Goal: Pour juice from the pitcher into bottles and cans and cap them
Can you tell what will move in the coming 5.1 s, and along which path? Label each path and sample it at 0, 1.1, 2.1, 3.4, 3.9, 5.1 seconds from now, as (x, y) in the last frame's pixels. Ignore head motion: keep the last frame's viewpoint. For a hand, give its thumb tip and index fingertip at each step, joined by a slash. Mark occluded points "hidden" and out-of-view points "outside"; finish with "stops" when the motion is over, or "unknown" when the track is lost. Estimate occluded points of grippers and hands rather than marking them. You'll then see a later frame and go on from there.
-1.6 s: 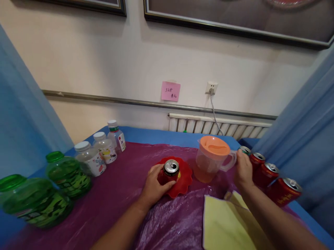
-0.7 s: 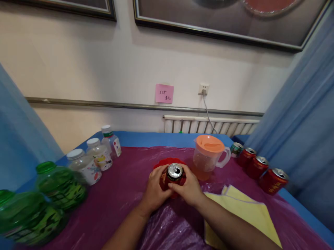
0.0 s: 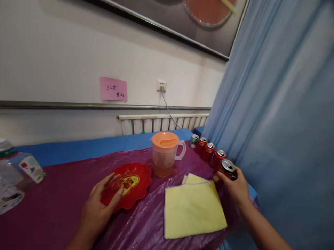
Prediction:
left hand: (120, 187)/(114, 174) (117, 191)/(114, 180) (55, 185)/(57, 178) unknown

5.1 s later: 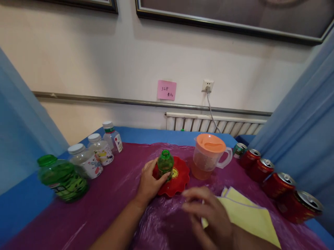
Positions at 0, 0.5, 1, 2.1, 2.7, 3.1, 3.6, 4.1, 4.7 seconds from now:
green plastic bottle: (165, 166) (165, 169) (165, 170) (165, 172) stops
clear pitcher with orange lid: (207, 157) (207, 157) (207, 152) (199, 150) stops
left hand: (168, 172)/(160, 158) (168, 174)/(162, 159) (168, 175)/(162, 163) (170, 179)/(164, 165) stops
right hand: (193, 215)/(185, 207) (227, 148)/(225, 157) (219, 130)/(227, 141) (196, 122)/(216, 129) (190, 123)/(213, 128) stops

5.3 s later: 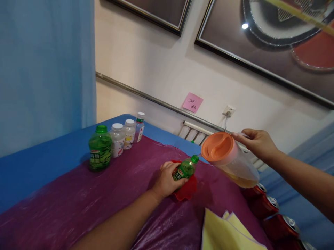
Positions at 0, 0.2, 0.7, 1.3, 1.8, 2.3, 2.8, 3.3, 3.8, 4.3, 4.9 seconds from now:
clear pitcher with orange lid: (229, 160) (229, 160) (230, 160) (231, 160) (232, 157) (237, 155) stops

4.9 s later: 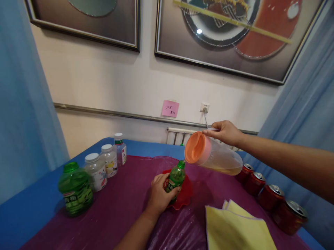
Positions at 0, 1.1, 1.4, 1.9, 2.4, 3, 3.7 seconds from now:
green plastic bottle: (175, 180) (176, 180) (175, 180) (174, 179) (174, 178) (176, 175) (187, 181)
clear pitcher with orange lid: (212, 153) (212, 154) (211, 154) (207, 158) (208, 165) (214, 169) (214, 169)
left hand: (177, 188)/(171, 175) (176, 188)/(172, 175) (176, 188)/(172, 175) (176, 187)/(171, 175) (175, 182)/(168, 173) (177, 181)/(169, 171) (184, 192)/(179, 175)
right hand: (201, 131)/(217, 135) (201, 132)/(217, 136) (200, 133)/(217, 136) (205, 137)/(218, 142) (223, 150)/(227, 161) (234, 163)/(235, 162) (184, 197)/(188, 172)

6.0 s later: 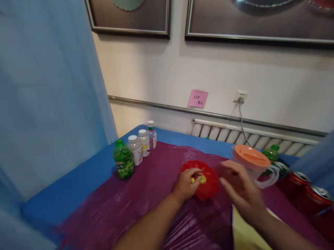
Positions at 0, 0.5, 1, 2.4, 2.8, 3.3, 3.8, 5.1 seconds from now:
green plastic bottle: (123, 160) (121, 164) (172, 139) (198, 162) (200, 165) (202, 167) stops
clear pitcher with orange lid: (249, 167) (249, 167) (249, 167) hidden (245, 158) (252, 146) (248, 146) (249, 146)
right hand: (225, 180)/(225, 166) (107, 155)/(120, 144) (178, 135)/(184, 131) unknown

